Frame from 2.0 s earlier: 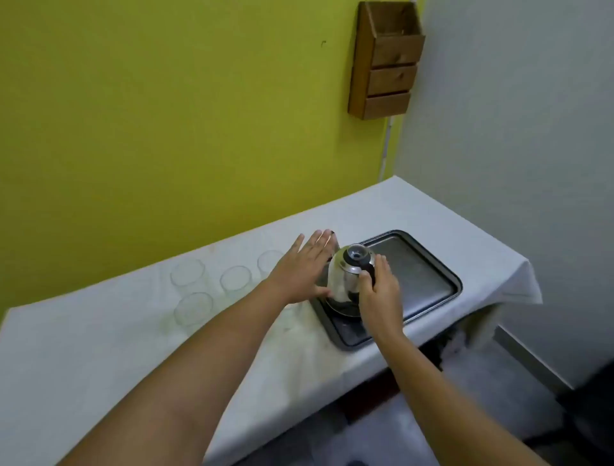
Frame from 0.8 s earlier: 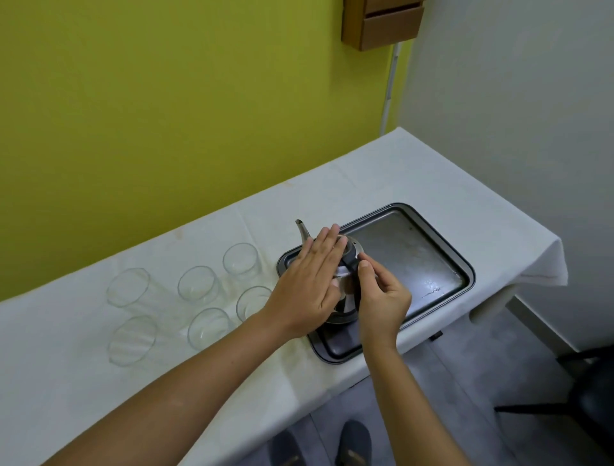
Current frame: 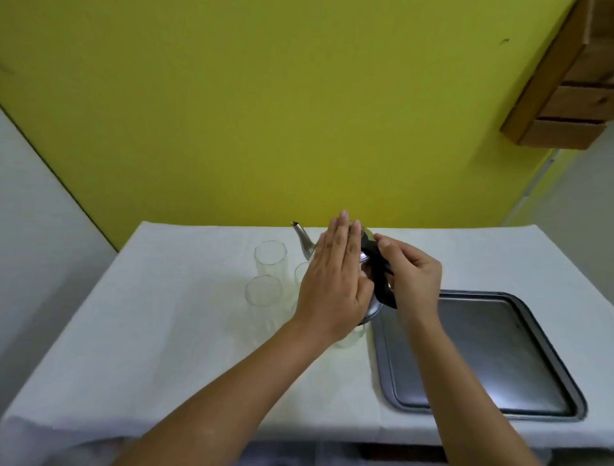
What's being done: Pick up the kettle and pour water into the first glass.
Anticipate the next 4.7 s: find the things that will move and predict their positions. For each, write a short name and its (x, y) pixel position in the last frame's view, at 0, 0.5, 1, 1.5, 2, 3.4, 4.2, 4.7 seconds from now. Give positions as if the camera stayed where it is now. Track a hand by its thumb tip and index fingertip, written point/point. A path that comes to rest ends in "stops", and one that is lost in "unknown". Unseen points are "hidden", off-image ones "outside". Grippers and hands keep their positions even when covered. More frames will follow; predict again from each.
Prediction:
steel kettle with black handle: (352, 277) (336, 277) (333, 274) (339, 266) (343, 265) (348, 257) (353, 252) (354, 251)
left hand: (357, 267)/(353, 222) (329, 260)/(323, 220) (320, 259)/(312, 223) (329, 254)/(313, 220) (328, 253)/(310, 221) (326, 245)/(308, 216) stops
right hand: (381, 243)/(374, 238) (351, 230)/(345, 228) (338, 225)/(332, 225) (342, 220)/(337, 222) (337, 217)/(333, 220) (331, 209)/(325, 214) (332, 203)/(325, 216) (328, 202)/(326, 213)

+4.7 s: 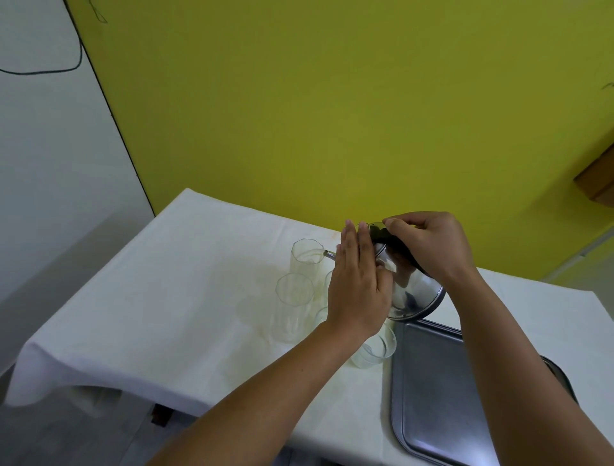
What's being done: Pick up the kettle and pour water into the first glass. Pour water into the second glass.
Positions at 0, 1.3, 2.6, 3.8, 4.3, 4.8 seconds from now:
steel kettle with black handle: (404, 276) (391, 282) (458, 329) (458, 336) (452, 327) (483, 341)
left hand: (375, 263)/(357, 227) (394, 265)/(390, 224) (433, 308)/(418, 261) (435, 312)/(423, 268) (452, 305)/(446, 256) (483, 323)/(475, 269)
right hand: (389, 217)/(384, 228) (422, 241)/(414, 238) (464, 271)/(451, 270) (470, 279)/(456, 278) (484, 279)/(474, 276) (515, 290)/(502, 291)

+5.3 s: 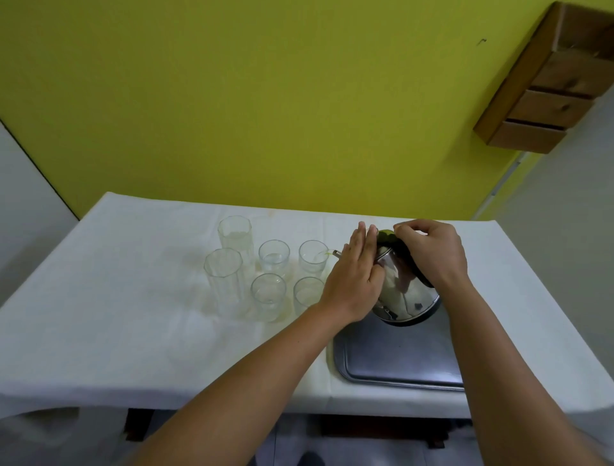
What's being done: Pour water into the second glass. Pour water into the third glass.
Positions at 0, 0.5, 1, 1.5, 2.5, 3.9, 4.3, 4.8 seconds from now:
steel kettle with black handle: (401, 281) (396, 275) (392, 271) (393, 273) (356, 263) (295, 271) (307, 258) (316, 256)
left hand: (376, 262)/(370, 228) (368, 260)/(361, 227) (365, 257)/(354, 224) (371, 256)/(363, 224) (357, 243)/(343, 202) (261, 251)/(250, 218) (276, 246)/(253, 213) (293, 245)/(262, 209)
right hand: (400, 226)/(393, 230) (390, 225)/(384, 228) (384, 220)/(378, 225) (393, 224)/(384, 228) (376, 215)/(367, 215) (272, 211)/(270, 207) (278, 203)/(274, 199) (288, 200)/(290, 205)

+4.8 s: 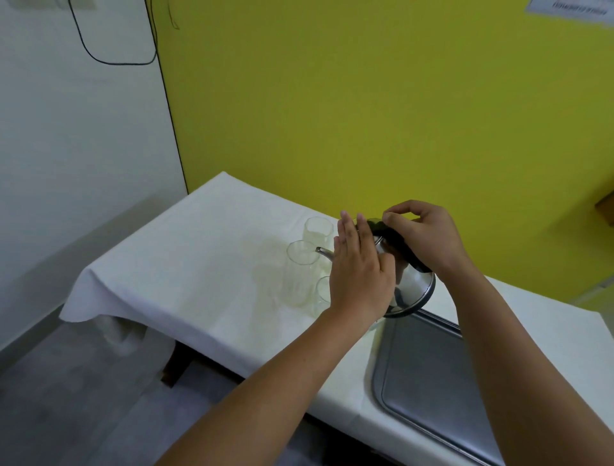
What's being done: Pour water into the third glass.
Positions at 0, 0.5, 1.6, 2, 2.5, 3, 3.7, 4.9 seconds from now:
steel kettle with black handle: (394, 270) (396, 268) (389, 259) (391, 261) (395, 262) (395, 261) (396, 259) (391, 259)
left hand: (380, 252)/(357, 215) (380, 248)/(357, 214) (373, 240)/(347, 212) (359, 244)/(347, 227) (378, 241)/(354, 214) (376, 242)/(351, 216) (372, 247)/(348, 216) (362, 247)/(340, 214)
right hand: (384, 214)/(384, 218) (386, 214)/(390, 224) (373, 210)/(378, 219) (377, 212)/(381, 222) (381, 213)/(385, 222) (379, 213)/(382, 221) (372, 211)/(378, 220) (363, 210)/(367, 218)

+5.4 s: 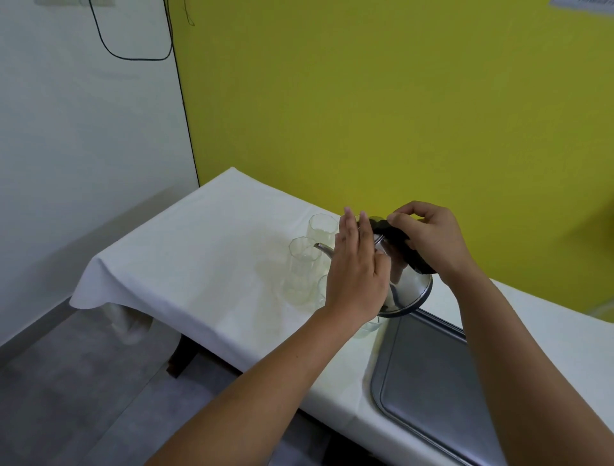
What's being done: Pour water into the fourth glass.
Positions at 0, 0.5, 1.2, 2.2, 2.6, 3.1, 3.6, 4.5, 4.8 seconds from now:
steel kettle with black handle: (392, 271) (408, 287) (409, 329) (410, 313) (416, 314) (421, 325) (462, 345) (471, 336) (471, 335)
left hand: (374, 250)/(359, 213) (402, 263)/(395, 222) (377, 298)/(376, 259) (372, 294)/(368, 257) (382, 292)/(374, 255) (406, 298)/(403, 255) (433, 323)/(423, 276) (441, 325)/(415, 281) (430, 315)/(414, 286)
right hand: (389, 216)/(391, 226) (425, 234)/(427, 244) (397, 262)/(399, 272) (386, 253)/(390, 259) (395, 256)/(397, 263) (434, 270)/(432, 281) (456, 282)/(454, 288) (446, 279)/(448, 288) (443, 280)/(446, 289)

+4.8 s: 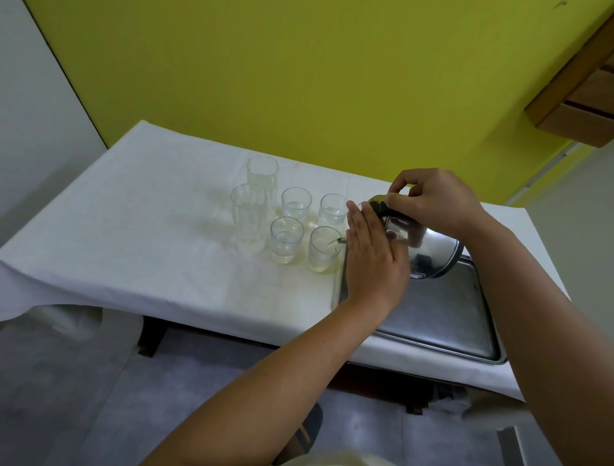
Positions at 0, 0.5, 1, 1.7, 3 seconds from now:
steel kettle with black handle: (417, 241) (410, 238) (410, 232) (406, 230) (411, 274)
left hand: (380, 231)/(363, 210) (384, 237)/(354, 205) (374, 235)/(359, 220) (383, 233)/(352, 206) (417, 254)/(432, 229)
right hand: (388, 197)/(392, 204) (380, 195)/(387, 203) (374, 193)/(381, 200) (368, 192)/(375, 201) (445, 258)/(437, 264)

